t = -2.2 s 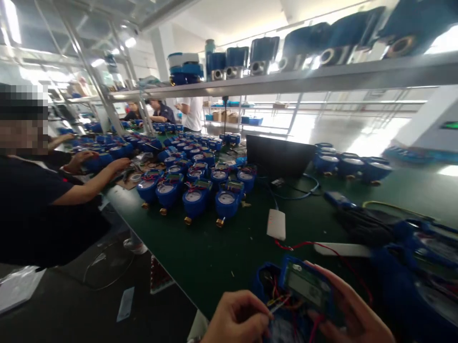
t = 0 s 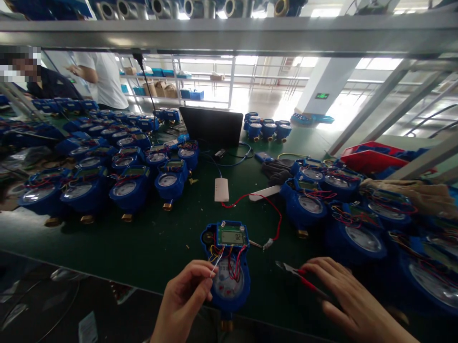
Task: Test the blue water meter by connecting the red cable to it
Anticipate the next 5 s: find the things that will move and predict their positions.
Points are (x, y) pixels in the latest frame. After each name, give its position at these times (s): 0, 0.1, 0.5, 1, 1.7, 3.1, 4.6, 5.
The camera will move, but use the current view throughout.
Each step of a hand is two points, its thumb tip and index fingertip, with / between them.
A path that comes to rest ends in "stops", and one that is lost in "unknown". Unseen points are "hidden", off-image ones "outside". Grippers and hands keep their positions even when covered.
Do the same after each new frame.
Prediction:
red-handled cutting pliers: (302, 277) (305, 276) (266, 287) (252, 284) (243, 283) (279, 260) stops
red cable with clear connector: (266, 200) (266, 200) (266, 200) (266, 200) (266, 200) (266, 200) (267, 198) (266, 187)
left hand: (212, 276)/(214, 281) (212, 276)/(214, 280) (209, 280)/(216, 275) (199, 273)/(207, 265) (204, 273)/(215, 268) (193, 253)/(197, 245) (223, 249)/(217, 224) (225, 251)/(223, 226)
right hand: (319, 297)/(300, 268) (317, 296)/(298, 268) (288, 308)/(263, 283) (275, 303)/(259, 284) (269, 299)/(254, 284) (278, 260)/(269, 239) (267, 232)/(278, 241) (271, 216)/(269, 215)

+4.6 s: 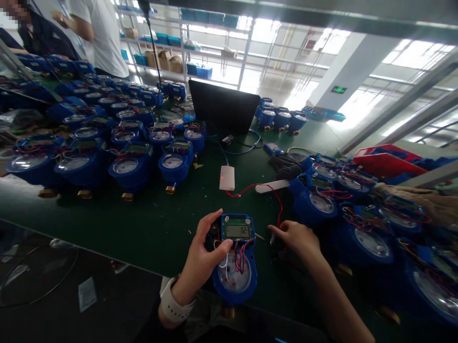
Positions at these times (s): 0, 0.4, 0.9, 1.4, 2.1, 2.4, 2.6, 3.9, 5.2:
red cable with clear connector: (273, 191) (275, 179) (277, 188) (278, 174) (274, 174) (274, 173) (273, 173) (279, 173) (266, 167)
left hand: (229, 239)/(222, 213) (230, 241)/(229, 216) (232, 242)/(230, 217) stops
right hand: (270, 225)/(279, 234) (283, 210)/(277, 209) (270, 221)/(268, 216) (268, 235)/(260, 232) (264, 234)/(256, 232) (263, 234)/(255, 233) (262, 232)/(255, 233) (267, 230)/(261, 230) (258, 232)/(259, 241)

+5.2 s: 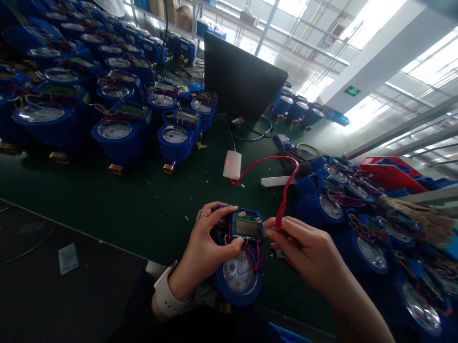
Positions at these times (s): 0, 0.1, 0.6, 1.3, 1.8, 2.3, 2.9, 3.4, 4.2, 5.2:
right hand: (268, 231)/(267, 240) (268, 231)/(267, 239) (269, 232)/(262, 231) stops

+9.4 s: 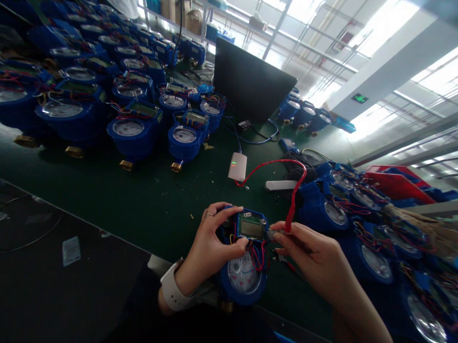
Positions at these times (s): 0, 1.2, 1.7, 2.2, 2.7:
blue water meter with open display: (245, 256) (245, 256) (245, 256) (244, 254) (261, 265)
red cable with clear connector: (301, 164) (300, 164) (301, 164) (333, 178) (358, 194)
left hand: (242, 240)/(243, 210) (242, 240)/(243, 210) (242, 239)/(243, 210) (240, 235)/(238, 204) (299, 236)/(288, 256)
right hand: (276, 236)/(268, 233) (275, 236)/(268, 234) (275, 235)/(268, 233) (300, 231)/(290, 225) (324, 252)/(312, 242)

